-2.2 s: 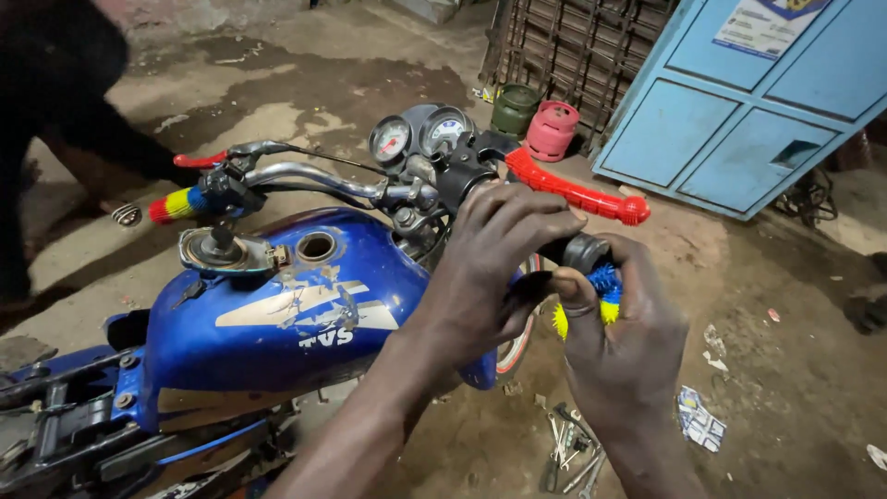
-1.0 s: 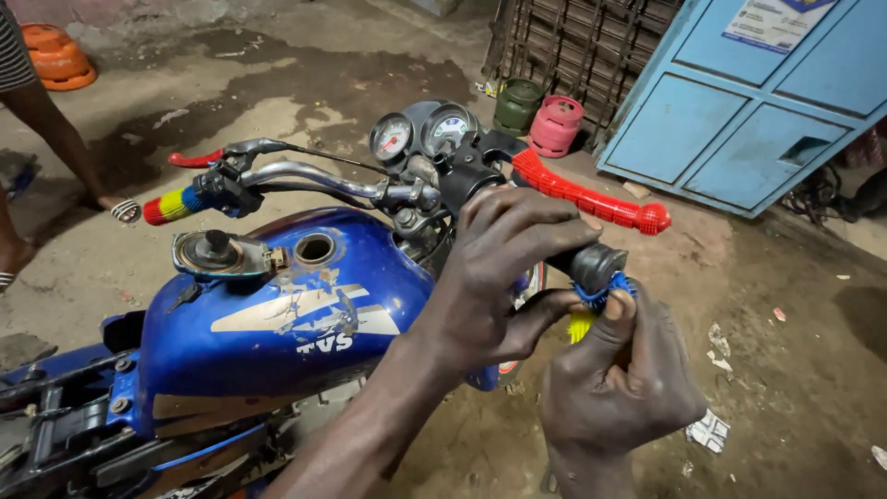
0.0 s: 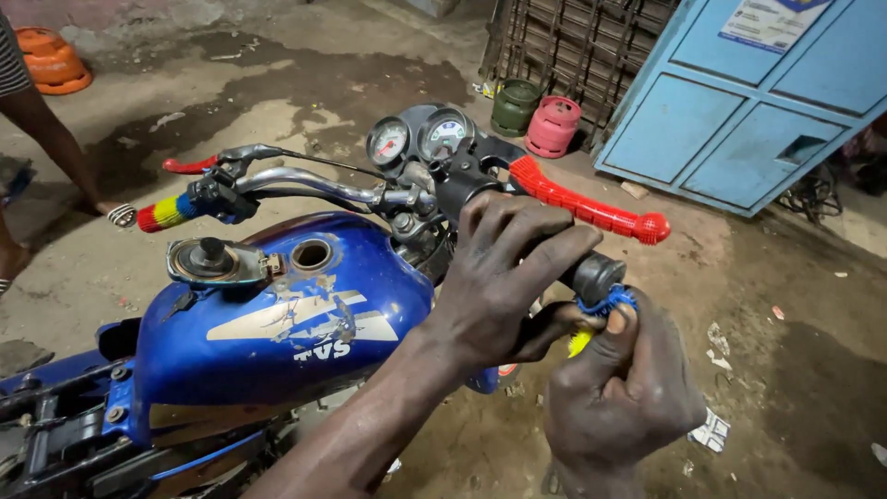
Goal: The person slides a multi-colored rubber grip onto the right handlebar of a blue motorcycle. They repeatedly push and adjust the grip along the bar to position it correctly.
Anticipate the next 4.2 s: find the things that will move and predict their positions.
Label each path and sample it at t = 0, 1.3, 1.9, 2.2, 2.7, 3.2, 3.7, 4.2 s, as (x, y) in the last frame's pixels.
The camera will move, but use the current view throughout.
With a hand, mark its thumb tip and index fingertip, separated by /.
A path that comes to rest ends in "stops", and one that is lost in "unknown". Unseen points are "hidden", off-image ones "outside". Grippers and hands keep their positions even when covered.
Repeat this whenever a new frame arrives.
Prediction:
blue, yellow and red spiky rubber grip: (585, 333) (603, 322) (598, 363) (625, 359) (604, 329) (621, 337) (628, 346) (628, 354)
left hand: (587, 314)/(594, 231) (605, 305)/(590, 242) (613, 288)/(592, 257) (588, 263)/(607, 261) (580, 246)/(605, 260) (559, 338)/(617, 250) (591, 320)/(620, 257) (595, 328)/(621, 265)
right hand: (632, 313)/(612, 300) (636, 312)/(625, 289) (622, 333)/(607, 296) (588, 315)/(612, 284) (588, 291)/(626, 267) (590, 284)/(598, 282) (588, 285)/(598, 290) (589, 292)/(593, 299)

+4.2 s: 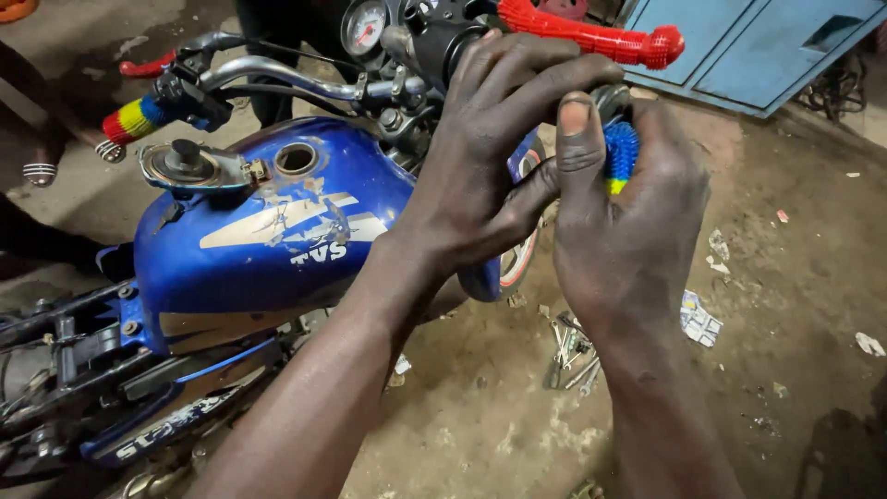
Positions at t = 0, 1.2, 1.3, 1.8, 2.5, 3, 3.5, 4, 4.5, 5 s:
blue, yellow and red spiky rubber grip: (618, 177) (622, 189) (622, 192) (612, 202) (608, 168) (599, 149) (613, 137) (579, 186) (601, 193) (594, 149)
left hand: (582, 150)/(614, 74) (580, 143)/(598, 66) (579, 144)/(588, 67) (597, 161)/(594, 75) (591, 162)/(619, 78) (567, 77)/(612, 82) (543, 127)/(616, 70) (596, 142)/(617, 69) (599, 138)/(615, 73) (597, 130)/(613, 64)
right hand: (575, 101)/(583, 129) (571, 125)/(579, 163) (568, 129)/(585, 173) (608, 218)/(618, 168) (557, 155)/(624, 110) (561, 99)/(607, 116) (604, 68)/(583, 129) (592, 66)/(621, 173) (570, 214)/(649, 134) (556, 154)/(608, 156)

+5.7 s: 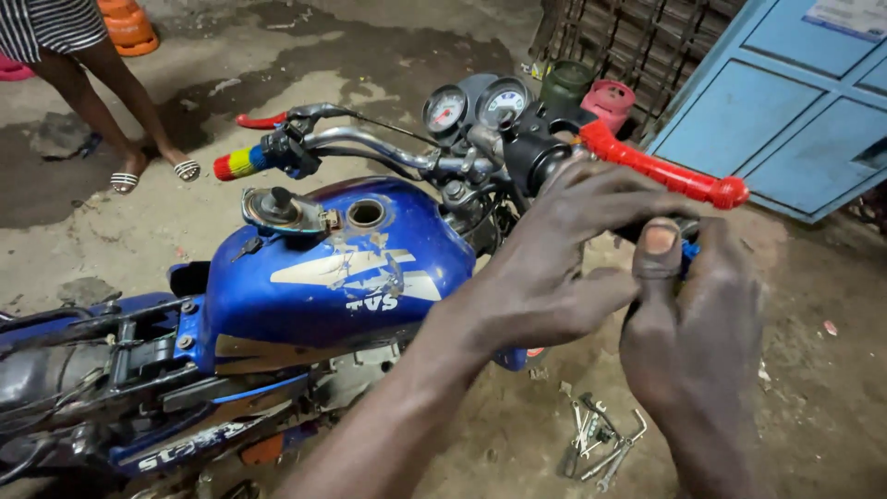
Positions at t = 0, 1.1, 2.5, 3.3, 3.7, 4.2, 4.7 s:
blue, yellow and red spiky rubber grip: (685, 261) (687, 339) (660, 301) (676, 267) (684, 261) (648, 294) (702, 340)
left hand: (642, 271)/(701, 214) (668, 279)/(691, 208) (670, 272)/(693, 213) (651, 211)/(687, 215) (637, 209)/(688, 214) (658, 264)/(684, 205) (667, 266)/(690, 212)
right hand: (660, 220)/(658, 243) (703, 261)/(710, 236) (627, 259)/(671, 263) (656, 229)/(662, 261) (678, 215)/(647, 234) (693, 202)/(645, 262) (751, 288)/(724, 272)

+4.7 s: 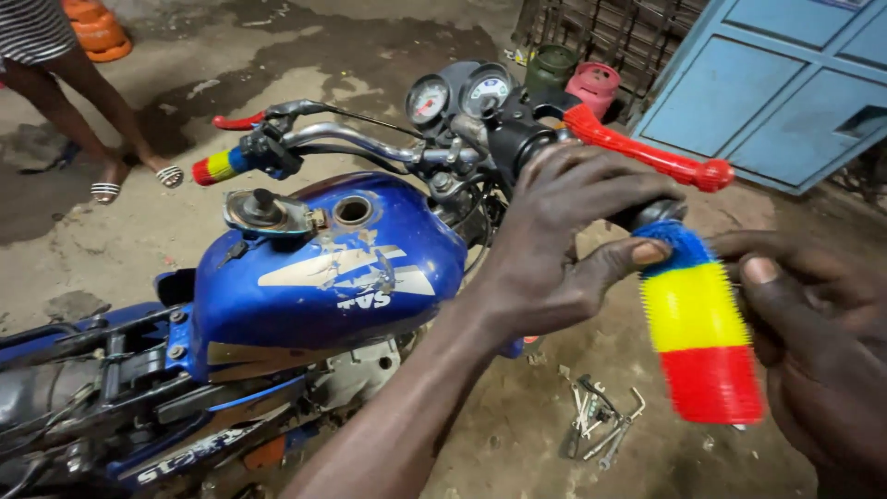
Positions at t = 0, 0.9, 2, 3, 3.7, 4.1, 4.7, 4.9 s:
blue, yellow and red spiky rubber grip: (696, 319) (691, 324) (695, 329) (685, 322) (688, 320) (662, 314) (652, 280) (671, 243)
left hand: (657, 246)/(678, 189) (658, 245)/(680, 192) (665, 255)/(681, 193) (666, 250)/(681, 200) (669, 259)/(686, 197) (661, 268)/(676, 198) (666, 255)/(680, 195) (661, 197)/(683, 192)
right hand: (743, 263)/(715, 248) (707, 250)/(669, 266) (672, 244)/(645, 258) (677, 273)/(652, 249) (690, 230)/(637, 258) (688, 243)/(636, 259) (636, 251)/(663, 233) (636, 192)/(673, 196)

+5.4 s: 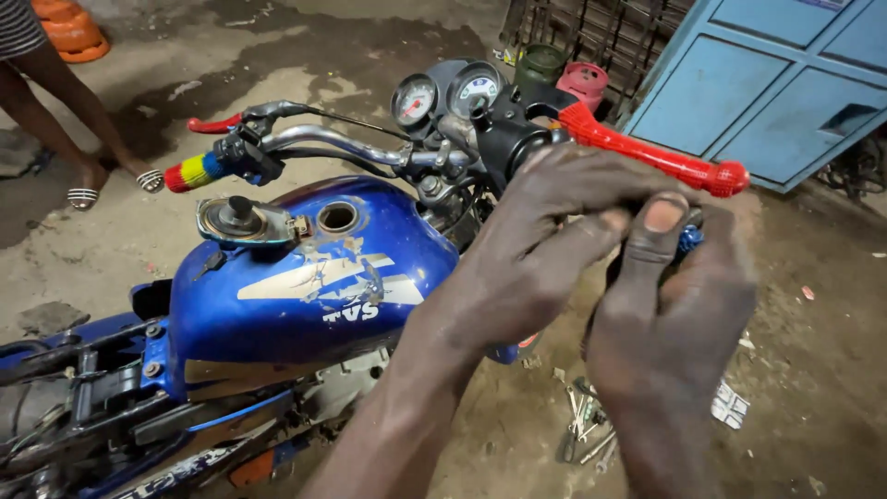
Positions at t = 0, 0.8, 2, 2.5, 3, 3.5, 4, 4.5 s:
blue, yellow and red spiky rubber grip: (685, 249) (707, 335) (696, 342) (683, 305) (708, 293) (684, 345) (681, 333) (678, 325)
left hand: (614, 222)/(680, 201) (671, 267)/(688, 202) (653, 279)/(688, 199) (667, 275)/(692, 209) (671, 266)/(697, 215) (634, 262)/(688, 216) (664, 283)/(694, 215) (652, 259)/(697, 208)
right hand: (655, 191)/(638, 215) (709, 349)/(762, 274) (668, 258)/(638, 287) (656, 230)/(643, 308) (638, 234)/(643, 223) (703, 256)/(658, 294) (659, 246)/(630, 279) (685, 255)/(640, 277)

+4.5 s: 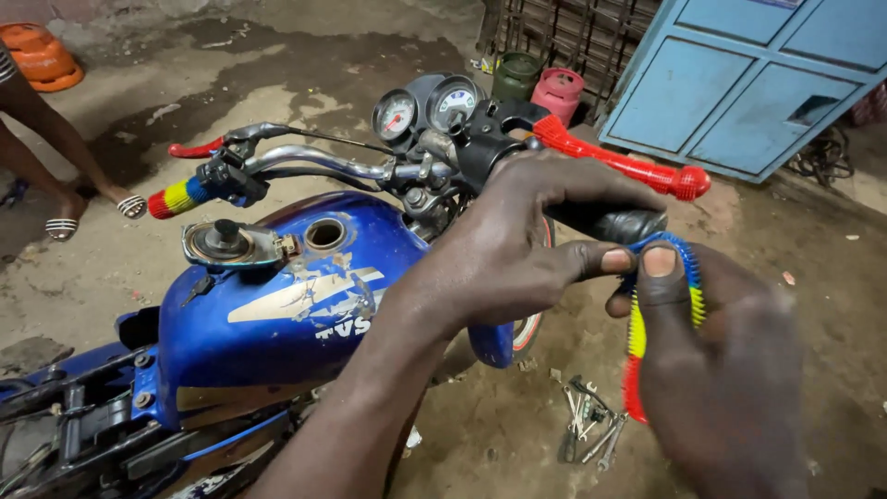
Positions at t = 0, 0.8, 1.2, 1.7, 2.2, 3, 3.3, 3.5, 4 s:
blue, yellow and red spiky rubber grip: (654, 319) (620, 286) (616, 318) (677, 338) (676, 340) (684, 341) (675, 347) (663, 341) (627, 266)
left hand: (625, 257)/(662, 207) (617, 209)/(650, 207) (618, 269)/(648, 204) (651, 271)/(662, 217) (646, 271)/(662, 214) (657, 263)/(666, 210) (660, 269)/(670, 217) (646, 265)/(660, 215) (595, 264)/(672, 209)
right hand: (656, 252)/(617, 275) (638, 219)/(598, 254) (650, 192)/(590, 285) (713, 244)/(623, 262) (668, 247)/(682, 230) (726, 209)/(668, 233) (664, 267)/(617, 280) (653, 269)/(619, 271) (653, 223)/(611, 267)

